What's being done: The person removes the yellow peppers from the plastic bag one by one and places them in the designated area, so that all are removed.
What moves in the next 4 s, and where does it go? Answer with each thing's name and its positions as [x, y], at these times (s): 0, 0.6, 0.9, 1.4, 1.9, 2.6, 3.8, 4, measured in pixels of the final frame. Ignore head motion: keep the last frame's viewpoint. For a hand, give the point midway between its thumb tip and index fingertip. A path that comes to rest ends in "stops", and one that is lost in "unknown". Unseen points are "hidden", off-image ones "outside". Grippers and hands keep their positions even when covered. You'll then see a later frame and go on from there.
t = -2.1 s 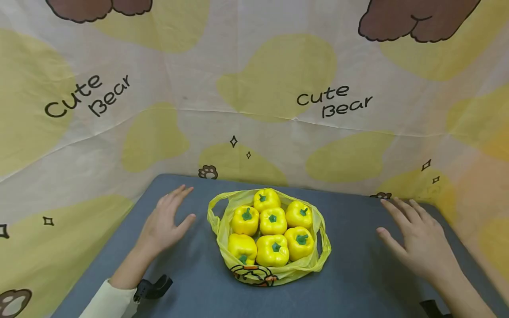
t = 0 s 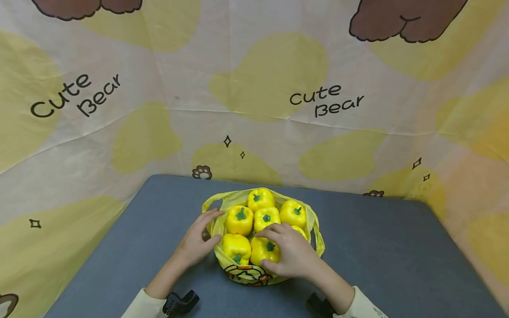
yellow bell pepper: [266, 251] [265, 251] [265, 251] [269, 243] [282, 228] [320, 202] [331, 211] [332, 215]
right hand: [255, 251] [254, 253] [255, 252] [261, 241] [274, 226] [311, 201] [323, 208] [323, 211]

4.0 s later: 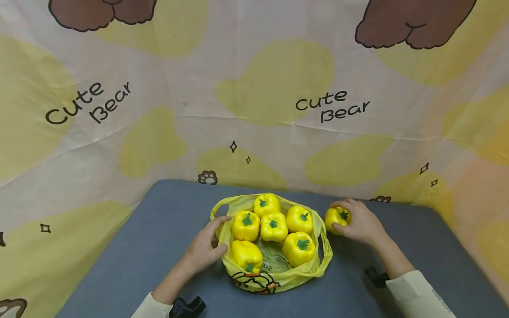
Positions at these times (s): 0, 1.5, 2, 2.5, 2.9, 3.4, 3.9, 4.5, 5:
right hand: [330, 216] [329, 211] [313, 210] [285, 217] [269, 224] [261, 228] stops

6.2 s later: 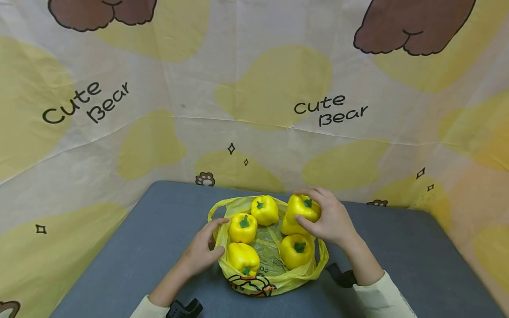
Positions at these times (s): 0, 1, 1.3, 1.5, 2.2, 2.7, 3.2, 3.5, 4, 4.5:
yellow bell pepper: [304, 209] [351, 208] [361, 215] [364, 218] [363, 225] [361, 228] stops
right hand: [293, 206] [341, 204] [351, 209] [355, 213] [355, 220] [353, 222] [350, 223] [350, 224] [349, 224] [348, 219]

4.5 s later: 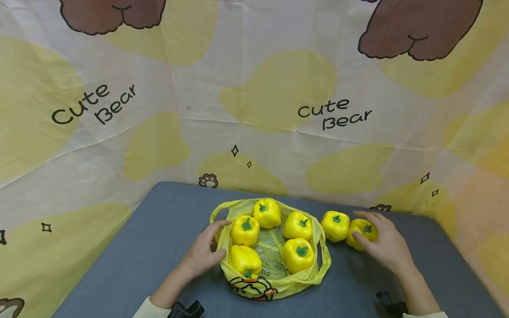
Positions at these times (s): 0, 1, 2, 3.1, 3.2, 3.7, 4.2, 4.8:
yellow bell pepper: [297, 255] [297, 255] [296, 254] [295, 254] [295, 254] [293, 255] [292, 256] [301, 245]
right hand: [351, 223] [305, 236] [286, 248] [283, 252] [283, 252] [282, 252] [280, 254] [290, 241]

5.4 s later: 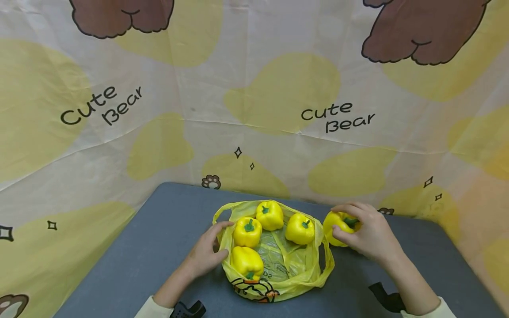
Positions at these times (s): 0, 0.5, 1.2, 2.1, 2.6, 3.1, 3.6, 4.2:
yellow bell pepper: [341, 228] [377, 223] [402, 230] [395, 239] [394, 242] [392, 243] [390, 245] [389, 247]
right hand: [331, 222] [366, 216] [390, 221] [385, 230] [384, 232] [383, 233] stops

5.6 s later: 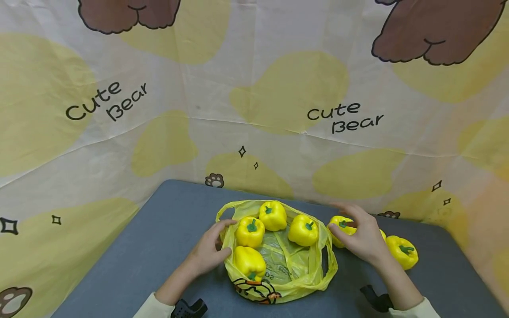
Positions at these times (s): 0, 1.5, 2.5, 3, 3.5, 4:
yellow bell pepper: [303, 231] [301, 230] [306, 228] [326, 228] [353, 242] [353, 255]
right hand: [329, 216] [293, 226] [299, 223] [322, 224] [346, 239] [343, 253]

